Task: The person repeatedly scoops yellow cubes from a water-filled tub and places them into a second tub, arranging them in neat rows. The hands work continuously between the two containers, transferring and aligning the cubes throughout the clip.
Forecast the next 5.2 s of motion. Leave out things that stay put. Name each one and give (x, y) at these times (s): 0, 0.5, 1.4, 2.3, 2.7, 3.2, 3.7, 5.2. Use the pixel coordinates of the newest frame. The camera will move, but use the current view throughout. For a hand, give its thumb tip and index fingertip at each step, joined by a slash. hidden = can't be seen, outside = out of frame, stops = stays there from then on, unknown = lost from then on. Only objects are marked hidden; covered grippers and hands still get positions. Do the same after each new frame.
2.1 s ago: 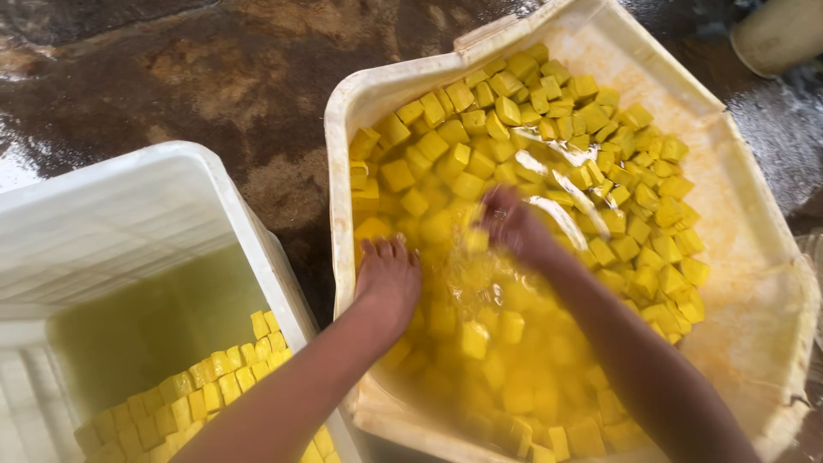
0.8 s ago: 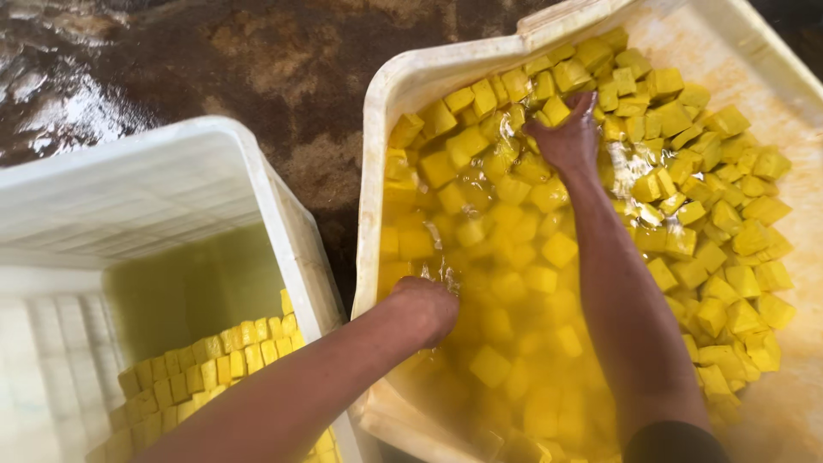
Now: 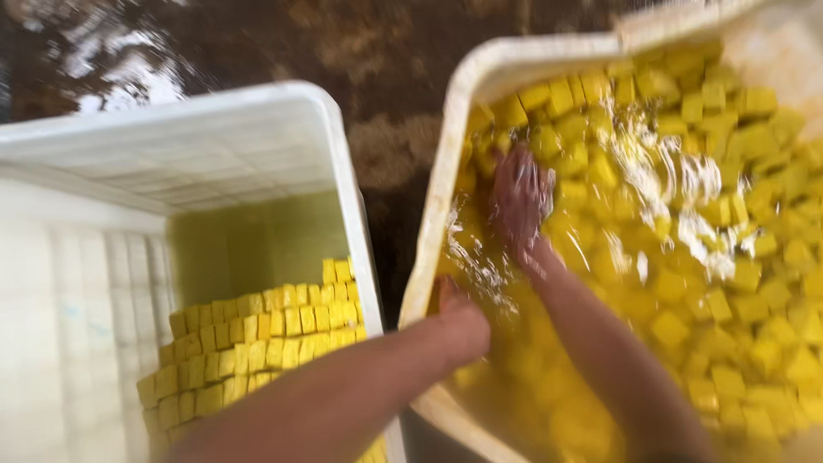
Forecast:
bunch of yellow cubes: (499, 149) (518, 141) (294, 255) (306, 269) (323, 270) (331, 271) hidden hidden
small bunch of yellow cubes: hidden (516, 351) (236, 249) (278, 273) (284, 275) hidden hidden hidden
left hand: (465, 349)/(465, 319) (516, 375)/(515, 327) (249, 241)/(238, 242) (290, 272)/(283, 252) (288, 274)/(289, 252) (314, 279)/(310, 255) (286, 256)/(280, 233) (380, 334)/(388, 305)
right hand: (500, 161)/(501, 128) (509, 155)/(540, 132) (275, 280)/(244, 248) (288, 290)/(268, 252) (317, 287)/(313, 258) (272, 245)/(266, 227) (643, 285)/(656, 273) (737, 134)/(781, 120)

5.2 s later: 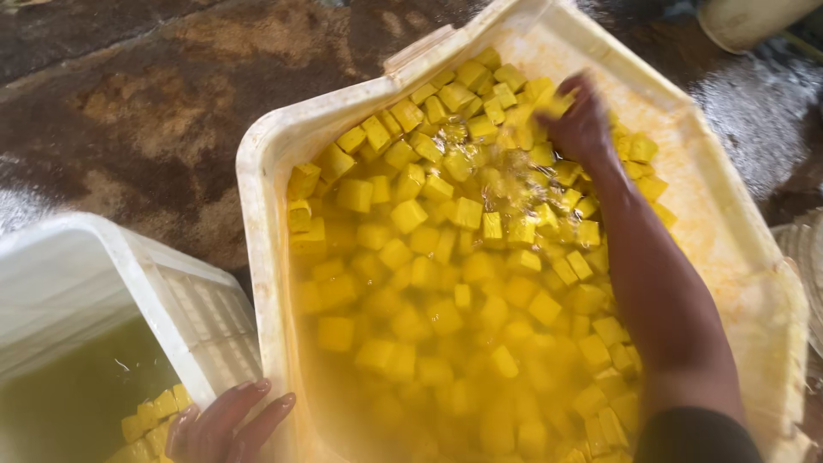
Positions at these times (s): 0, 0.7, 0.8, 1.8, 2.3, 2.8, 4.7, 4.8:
bunch of yellow cubes: (553, 103) (549, 77) (560, 73) hidden hidden hidden (472, 280) (465, 286)
left hand: (275, 438)/(277, 401) (296, 456)/(287, 414) (304, 451)/(292, 408) (370, 438)/(337, 377) (262, 414)/(228, 364) outside (88, 405)/(59, 401) unknown
right hand: (539, 120)/(564, 100) (531, 96)/(566, 62) (547, 87)/(582, 57) unknown

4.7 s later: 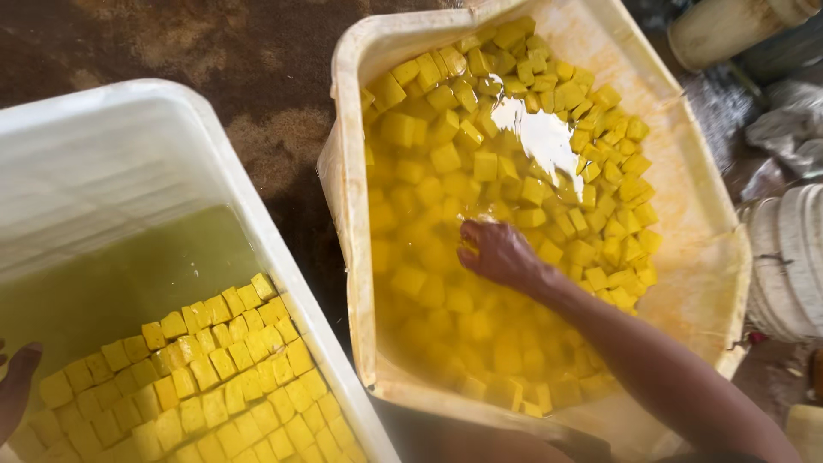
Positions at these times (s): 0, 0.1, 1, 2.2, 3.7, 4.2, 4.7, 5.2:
bunch of yellow cubes: (471, 239) (464, 244) (401, 292) (226, 243) hidden hidden hidden hidden
right hand: (461, 247)/(464, 229) (463, 267)/(465, 236) (403, 302)/(398, 273) (266, 323)/(201, 258) outside (288, 250)/(256, 191) (502, 261)/(500, 227) (613, 172)/(624, 174)

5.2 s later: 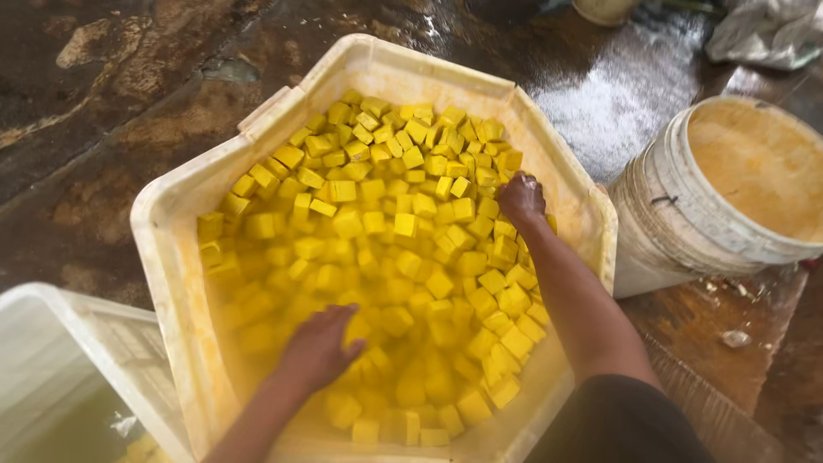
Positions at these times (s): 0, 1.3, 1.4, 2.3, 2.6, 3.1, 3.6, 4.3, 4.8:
small bunch of yellow cubes: hidden (373, 324) (382, 344) hidden hidden (380, 379) outside outside (141, 426)
bunch of yellow cubes: hidden (404, 228) (403, 233) (363, 221) (369, 212) (313, 244) (321, 231) (142, 427) (186, 401)
left hand: (361, 344)/(352, 305) (383, 341)/(377, 327) (386, 361)/(381, 346) (372, 428)/(389, 386) (387, 428)/(403, 380) (375, 410)/(387, 355) outside (115, 453)/(89, 450) (149, 420)/(119, 421)
right hand: (499, 179)/(515, 175) (410, 239)/(408, 221) (405, 249)/(400, 225) (369, 220)/(366, 205) (360, 227)/(370, 190) (303, 268)/(315, 229) (312, 247)/(331, 208) (173, 426)/(122, 438) (203, 396)/(170, 404)

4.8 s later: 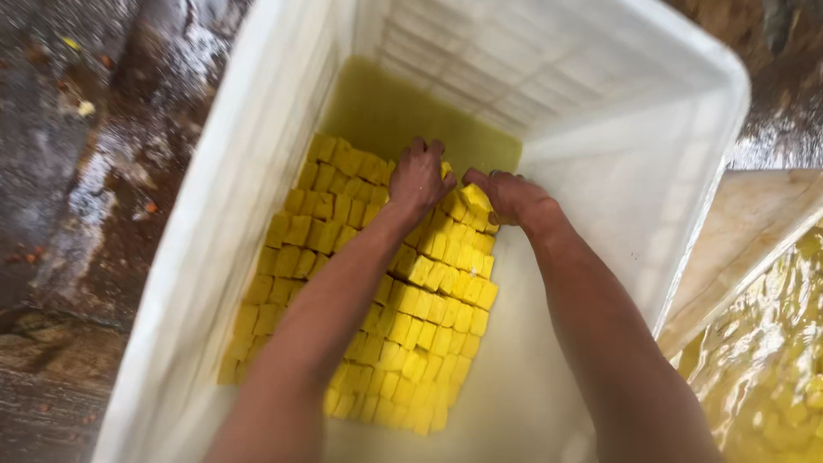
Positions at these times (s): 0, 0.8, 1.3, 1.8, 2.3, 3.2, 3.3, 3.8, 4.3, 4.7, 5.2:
small bunch of yellow cubes: (444, 171) (448, 209) (456, 221) (458, 225) (445, 225) hidden hidden hidden hidden hidden hidden
bunch of yellow cubes: (476, 199) (469, 226) (471, 235) (474, 237) (463, 233) hidden hidden hidden hidden hidden hidden
small bunch of yellow cubes: hidden hidden hidden hidden hidden hidden hidden hidden (579, 342) (564, 317) (605, 343)
bunch of yellow cubes: hidden hidden hidden hidden hidden hidden hidden (800, 403) outside (771, 414) (764, 383)
left hand: (454, 177)/(440, 146) (460, 227)/(461, 193) (455, 248)/(466, 215) (466, 241)/(459, 214) (452, 238)/(449, 212) (609, 264)/(629, 218) (623, 348)/(652, 318) (558, 367)/(587, 337) (575, 352)/(581, 328) (561, 326)/(570, 307) (609, 356)/(606, 335)
right hand: (491, 216)/(463, 182) (472, 241)/(462, 204) (474, 250)/(469, 224) (468, 253)/(469, 224) (452, 248)/(458, 223) (790, 408)/(803, 405) (817, 413)/outside (786, 397)/(810, 402) (806, 420)/outside (747, 413)/(794, 404) (743, 394)/(777, 378)

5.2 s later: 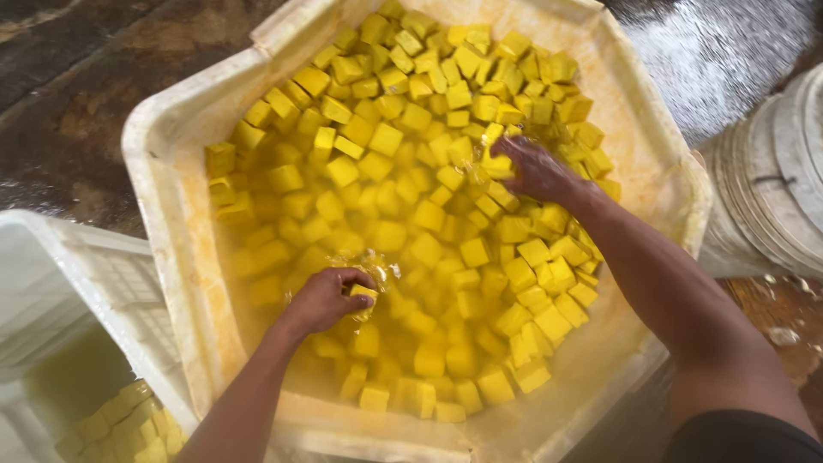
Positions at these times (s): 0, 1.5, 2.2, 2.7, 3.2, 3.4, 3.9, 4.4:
small bunch of yellow cubes: (363, 297) (394, 270) (44, 416) (94, 421) (119, 410) (131, 415) (145, 414) hidden
bunch of yellow cubes: (496, 161) (434, 228) (435, 198) (2, 409) (131, 422) (128, 420) (141, 412) hidden
left hand: (369, 304)/(365, 287) (387, 282)/(388, 239) (45, 408)/(23, 409) (105, 417)/(79, 419) (129, 415)/(105, 411) (142, 414)/(124, 400) (155, 415)/(130, 396) (94, 419)/(63, 402)
right hand: (502, 182)/(494, 150) (452, 262)/(440, 233) (439, 231)/(432, 178) (35, 438)/outside (162, 418)/(106, 432) (152, 421)/(100, 424) (144, 427)/(124, 407) (269, 277)/(257, 245)

